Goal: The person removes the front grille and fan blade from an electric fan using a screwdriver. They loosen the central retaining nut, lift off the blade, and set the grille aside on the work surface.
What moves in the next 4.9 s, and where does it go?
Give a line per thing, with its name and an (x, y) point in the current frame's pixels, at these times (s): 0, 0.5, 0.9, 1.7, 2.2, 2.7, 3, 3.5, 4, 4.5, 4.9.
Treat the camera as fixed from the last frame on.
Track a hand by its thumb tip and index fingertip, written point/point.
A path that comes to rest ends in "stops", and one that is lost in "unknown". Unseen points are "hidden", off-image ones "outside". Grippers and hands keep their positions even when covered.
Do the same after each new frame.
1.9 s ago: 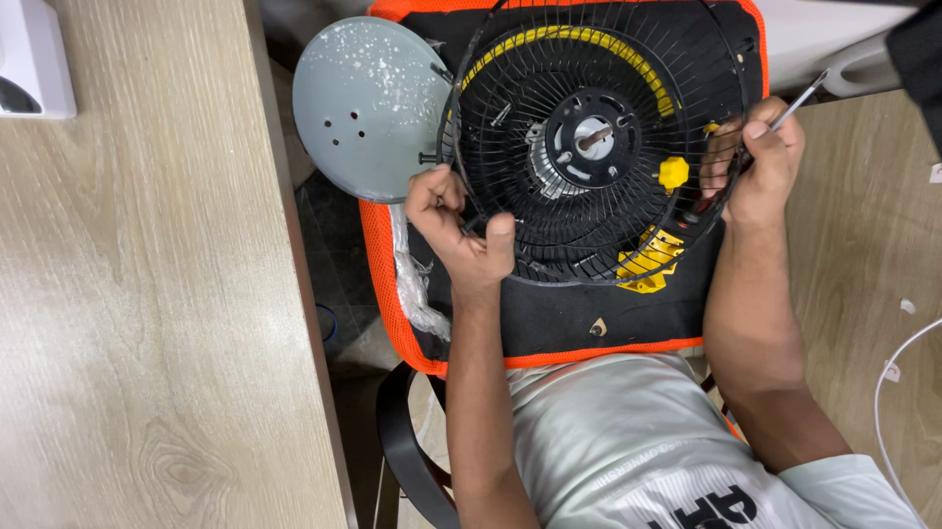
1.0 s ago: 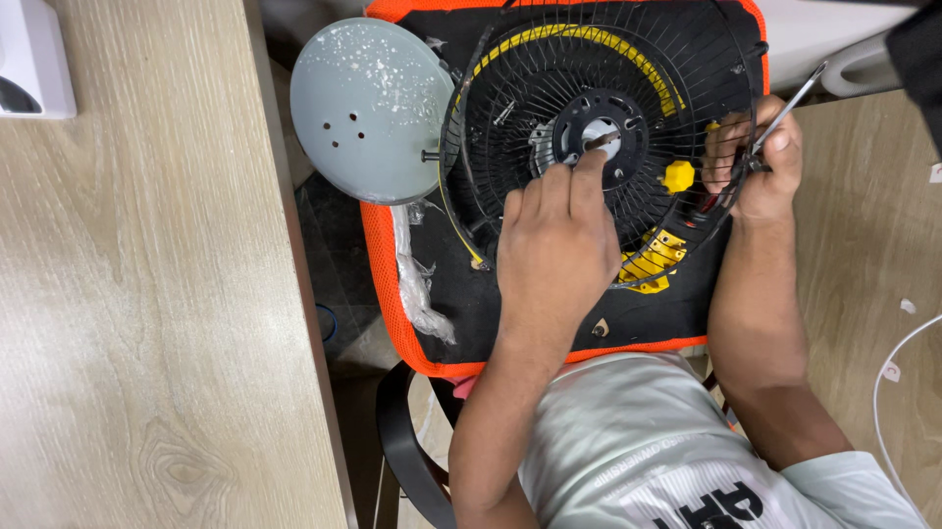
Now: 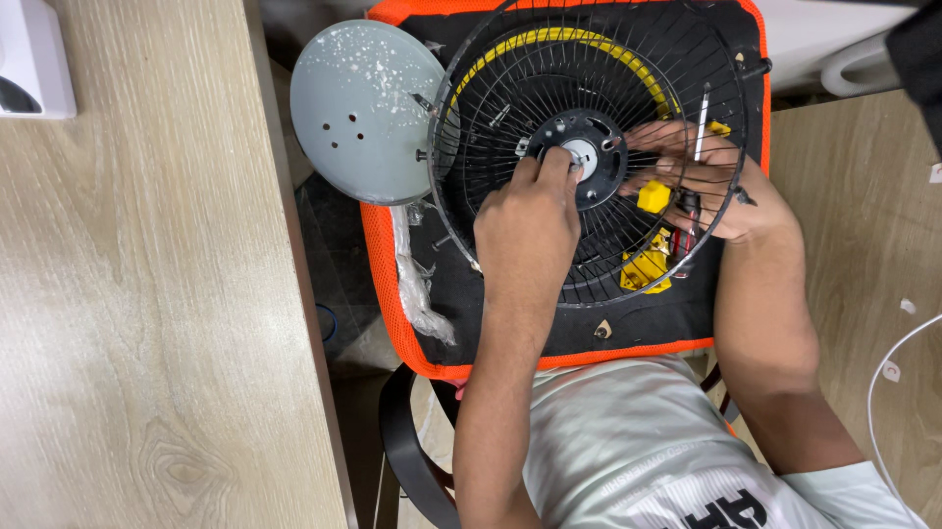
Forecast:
screwdriver with red and black handle: (693, 184) (692, 182) (716, 182) (720, 160) (716, 163) (715, 163) (713, 172) (716, 165) (824, 198) (695, 173) (686, 148)
left hand: (576, 174)/(560, 169) (589, 175)/(580, 163) (592, 178)/(575, 164) (579, 181)/(576, 158) (575, 201)/(579, 163) (577, 200)/(581, 164) (576, 186)/(574, 160) (571, 193)/(575, 163) (567, 202)/(576, 173) (573, 202)/(582, 175) (617, 195)/(589, 158)
right hand: (672, 163)/(643, 144) (655, 162)/(633, 142) (717, 151)/(680, 112) (758, 116)/(697, 110) (758, 119)/(691, 122) (756, 115)/(688, 125) (756, 129)/(689, 125) (759, 117)/(697, 122) (906, 138)/(887, 134) (652, 180)/(642, 138) (657, 143)/(637, 111)

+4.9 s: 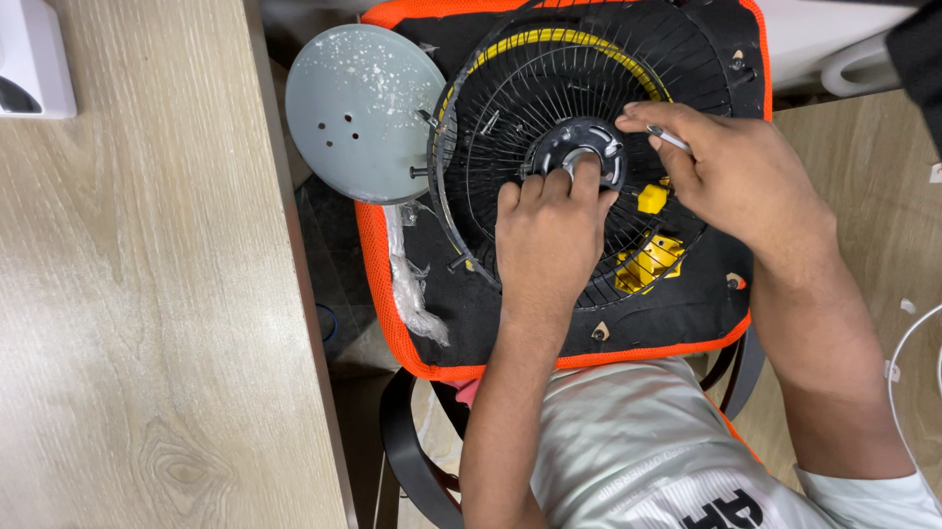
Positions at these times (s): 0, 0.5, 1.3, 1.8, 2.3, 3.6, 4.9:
screwdriver with red and black handle: (683, 148) (680, 203) (634, 205) (666, 199) (713, 155) (748, 174) (723, 158)
small metal screw: hidden (614, 209) (576, 197) (607, 202) (662, 135) (664, 174) hidden
left hand: (614, 195)/(585, 158) (601, 192)/(584, 164) (569, 212)/(574, 158) (574, 206)/(593, 161) (611, 196)/(592, 145) (619, 225)/(560, 131) (578, 200)/(579, 163)
right hand: (654, 143)/(634, 111) (627, 217)/(634, 191) (597, 207)/(584, 193) (621, 206)/(619, 189) (669, 145)/(688, 134) (675, 180)/(691, 174) (700, 136)/(702, 111)

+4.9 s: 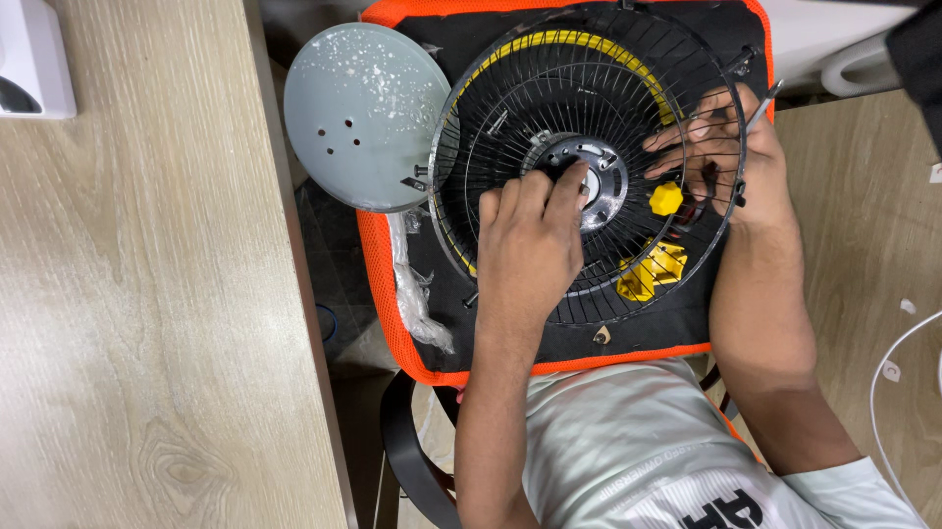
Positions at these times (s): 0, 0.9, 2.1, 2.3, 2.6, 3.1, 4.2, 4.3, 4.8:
screwdriver with red and black handle: (724, 159) (749, 150) (738, 164) (737, 159) (739, 141) stops
left hand: (580, 201)/(582, 164) (576, 203)/(582, 168) (590, 207)/(596, 193) (586, 206)/(595, 183) (584, 205)/(595, 175) (611, 202)/(581, 183) (592, 204)/(593, 192) stops
right hand: (702, 137)/(704, 112) (732, 121)/(745, 113) (723, 131)/(743, 159) (723, 122)/(745, 153) (725, 106)/(742, 139) (747, 143)/(743, 150) (715, 114)/(746, 145) (716, 118)/(739, 147) (720, 119)/(743, 151)

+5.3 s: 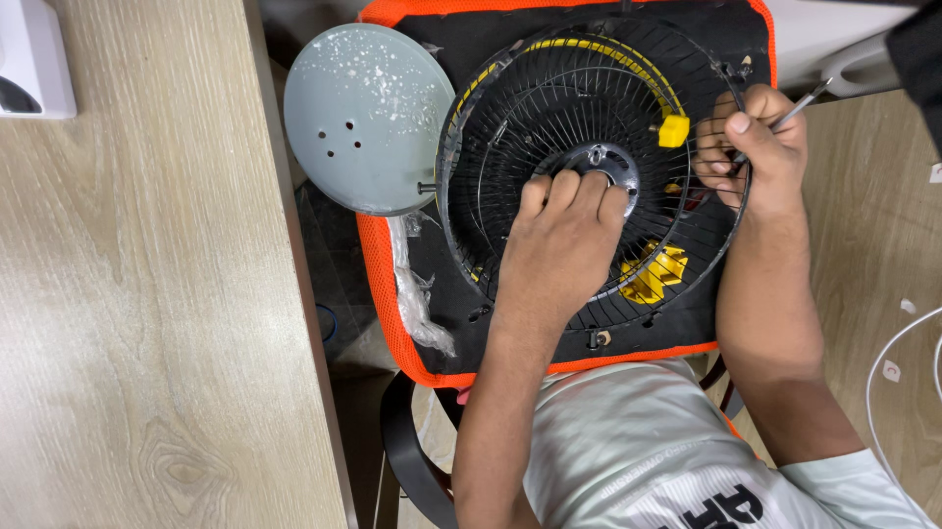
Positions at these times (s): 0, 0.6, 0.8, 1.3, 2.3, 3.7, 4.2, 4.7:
black wire fan grille: (593, 182) (584, 176) (574, 193) (595, 194) (584, 191) (580, 186) stops
screwdriver with red and black handle: (754, 144) (746, 157) (739, 169) (754, 153) (743, 154) (743, 159) (743, 156) (742, 147)
left hand: (610, 215)/(612, 196) (587, 201)/(590, 182) (583, 202)/(581, 190) (614, 214)/(612, 199) (602, 198)/(599, 193) (594, 219)/(589, 185) (585, 204)/(587, 190) (587, 200)/(585, 185)
right hand: (735, 117)/(756, 148) (720, 145)/(736, 152) (705, 163)/(725, 169) (726, 131)/(755, 152) (711, 144)/(732, 156) (705, 153)/(732, 156) (704, 154)/(733, 157) (730, 134)/(728, 133)

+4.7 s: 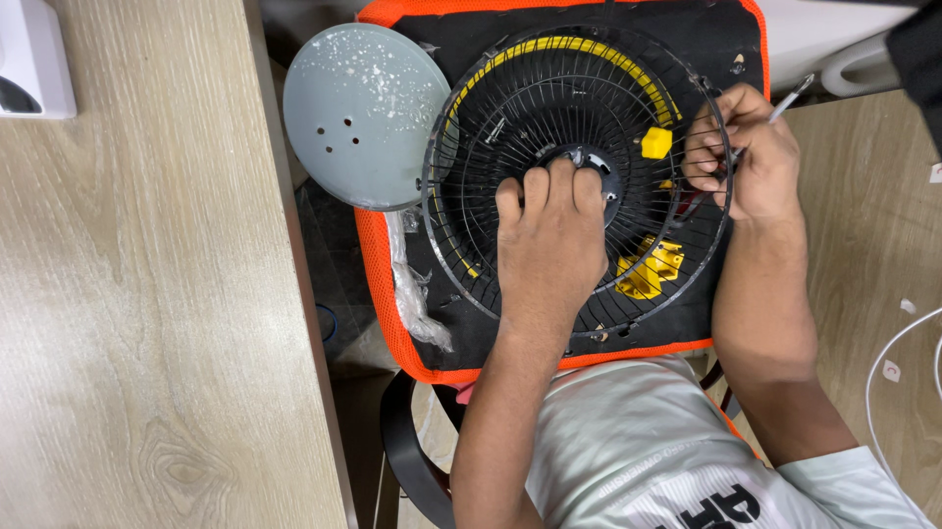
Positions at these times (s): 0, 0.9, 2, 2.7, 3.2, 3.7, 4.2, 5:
screwdriver with red and black handle: (742, 147) (779, 152) (681, 209) (667, 204) (681, 202) (693, 208) (682, 197) (680, 202)
left hand: (586, 200)/(584, 185) (602, 195)/(590, 185) (602, 196)/(594, 191) (599, 193)/(585, 190) (599, 194)/(591, 191) (601, 195)/(594, 193) (562, 224)/(563, 160) (564, 209)/(562, 159)
right hand: (730, 134)/(728, 133) (762, 102)/(768, 102) (633, 211)/(636, 191) (625, 214)/(640, 190) (630, 212)/(630, 188) stops

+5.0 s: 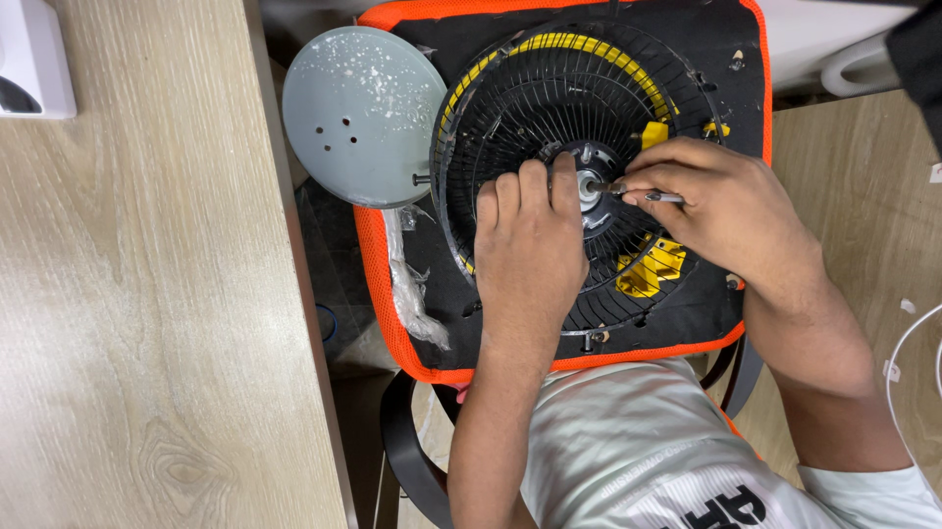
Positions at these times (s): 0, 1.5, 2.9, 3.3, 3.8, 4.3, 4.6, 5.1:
screwdriver with red and black handle: (679, 198) (678, 196) (677, 198) (670, 199) (671, 199) (666, 200) (674, 190) (686, 179)
small metal screw: (614, 188) (617, 193) (611, 190) (608, 190) (609, 188) (615, 187) (615, 185) (616, 163)
left hand: (562, 206)/(560, 155) (578, 216)/(587, 157) (554, 219)/(557, 158) stops
right hand: (628, 204)/(629, 181) (630, 202)/(618, 164) (620, 204)/(624, 179) (625, 203)/(620, 182) (624, 207)/(620, 179) (619, 207)/(627, 171) (628, 195)/(626, 174) (626, 169)/(639, 151)

